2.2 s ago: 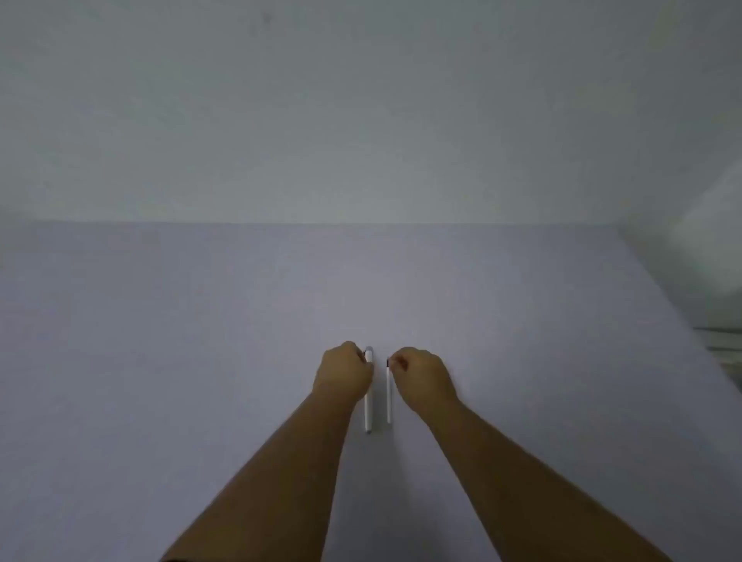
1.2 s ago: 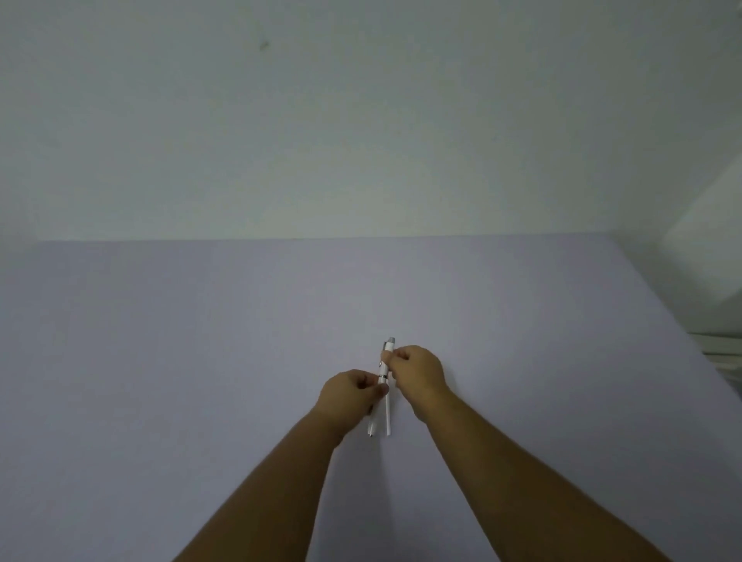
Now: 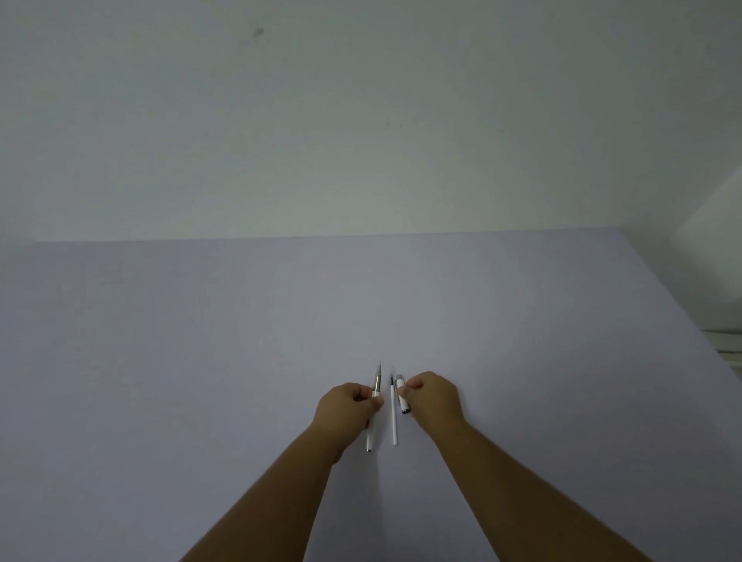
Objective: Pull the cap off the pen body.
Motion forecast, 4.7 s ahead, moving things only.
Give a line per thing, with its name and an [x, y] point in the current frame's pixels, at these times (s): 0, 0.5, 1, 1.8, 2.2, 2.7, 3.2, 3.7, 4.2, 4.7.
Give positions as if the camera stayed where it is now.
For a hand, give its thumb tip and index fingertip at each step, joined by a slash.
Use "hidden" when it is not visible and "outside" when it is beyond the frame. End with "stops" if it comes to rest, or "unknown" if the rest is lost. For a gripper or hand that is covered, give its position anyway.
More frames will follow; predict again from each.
white pen body: [372, 421] [378, 411] [385, 406] [382, 411] [383, 412] [385, 410] [388, 404] stops
silver pen tip section: [378, 379] [390, 368] [398, 359] [400, 358] [401, 360] [402, 355] [406, 353] [408, 352] [411, 343] [421, 321]
left hand: [378, 395]/[378, 399] [386, 383]/[382, 387] [398, 370]/[402, 385] [393, 371]/[396, 391] [393, 373]/[395, 389] [396, 370]/[398, 388] [396, 365]/[398, 384] [399, 365]/[402, 384] [399, 366]/[403, 382] [400, 370]/[402, 362]
right hand: [402, 383]/[406, 392] [378, 360]/[389, 372] [390, 343]/[393, 357] [387, 354]/[384, 351] [387, 350]/[390, 353] [388, 353]/[386, 346] [393, 344]/[395, 347] [392, 341]/[394, 343] [403, 339]/[395, 333] [412, 317]/[410, 300]

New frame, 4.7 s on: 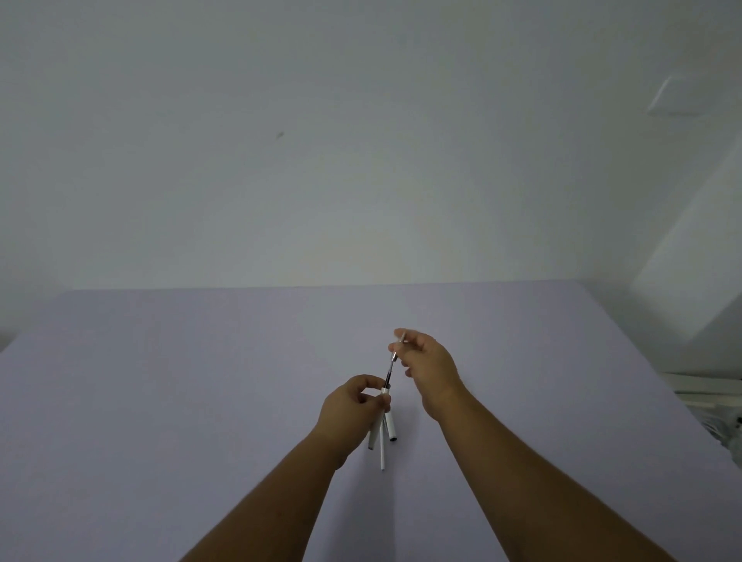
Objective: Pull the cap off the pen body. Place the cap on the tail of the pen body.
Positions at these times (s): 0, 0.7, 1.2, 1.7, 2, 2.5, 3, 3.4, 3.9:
white pen body: [377, 419] [363, 445] [368, 443] [378, 440] [370, 448] [368, 446] [360, 444] [352, 447] [346, 435]
silver pen tip section: [400, 348] [403, 431] [403, 431] [403, 424] stops
white ink refill: [383, 439] [383, 439] [383, 439] [383, 439] [383, 439] [383, 439] [383, 439] [379, 437] [383, 396]
clear refill with black and yellow ink: [387, 379] [363, 398] [369, 395] [386, 386] [424, 412] [408, 421] stops
left hand: [385, 391]/[387, 385] [363, 420]/[365, 416] [369, 418]/[370, 415] [382, 416]/[384, 412] [373, 426]/[374, 421] [372, 422]/[373, 422] [365, 419]/[367, 422] [356, 423]/[354, 421] [355, 428]/[353, 423]
right hand: [395, 346]/[393, 333] [406, 422]/[404, 424] [403, 424]/[402, 431] [388, 378]/[387, 383] [419, 406]/[425, 419] [411, 417]/[417, 426] [410, 414]/[414, 421] [385, 440]/[388, 441] [377, 408]/[373, 413]

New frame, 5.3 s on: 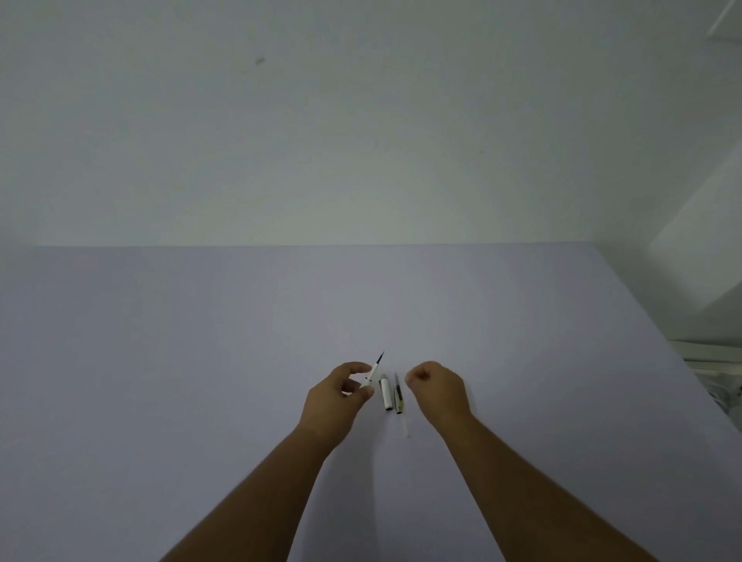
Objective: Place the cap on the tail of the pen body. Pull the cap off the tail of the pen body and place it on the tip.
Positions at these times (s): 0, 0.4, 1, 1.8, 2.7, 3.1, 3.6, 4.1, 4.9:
white pen body: [359, 392] [350, 394] [352, 393] [360, 389] [366, 379] [367, 377] [372, 374] stops
silver pen tip section: [398, 401] [397, 399] [395, 397] [391, 345] [389, 359] stops
left hand: [371, 382]/[370, 370] [358, 385]/[359, 376] [359, 385]/[361, 376] [369, 378]/[370, 370] [375, 369]/[369, 366] stops
right hand: [414, 373]/[410, 379] [404, 390]/[407, 398] [396, 397]/[403, 404] [389, 346]/[386, 349] [370, 348]/[387, 364] [377, 348]/[377, 355] [377, 347]/[386, 360] [377, 347]/[387, 362] [384, 351]/[381, 353]

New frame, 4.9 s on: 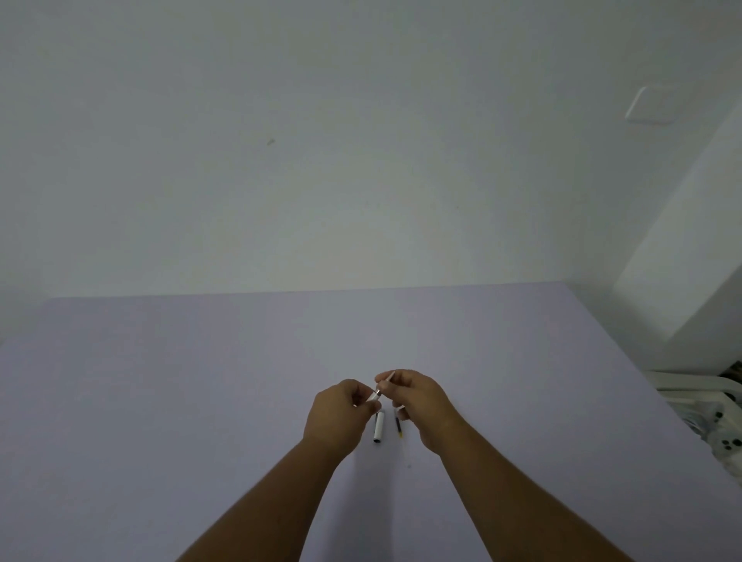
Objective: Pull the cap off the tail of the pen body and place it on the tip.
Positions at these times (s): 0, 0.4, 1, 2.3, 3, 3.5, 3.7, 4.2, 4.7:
white pen body: [369, 402] [371, 406] [371, 408] [339, 443] [352, 438] [363, 432] [364, 431] [366, 434] [375, 443]
white pen cap: [379, 425] [379, 425] [379, 425] [376, 407] [382, 372] [379, 383] [381, 384] [379, 390] [374, 405]
silver pen tip section: [385, 384] [389, 387] [389, 388] [351, 406] [370, 401] hidden hidden hidden hidden
left hand: [375, 396]/[371, 396] [378, 399]/[372, 398] [376, 402]/[372, 404] [343, 440]/[346, 440] [356, 436]/[361, 433] [364, 426]/[371, 424] [367, 426]/[371, 425] [369, 427]/[373, 427] [375, 432]/[369, 431]
right hand: [377, 380]/[375, 381] [373, 380]/[384, 395] [377, 388]/[377, 392] [375, 402]/[381, 408] [379, 368]/[375, 372] [374, 380]/[374, 385] [374, 382]/[373, 388] [383, 385]/[383, 397] [401, 432]/[402, 432]

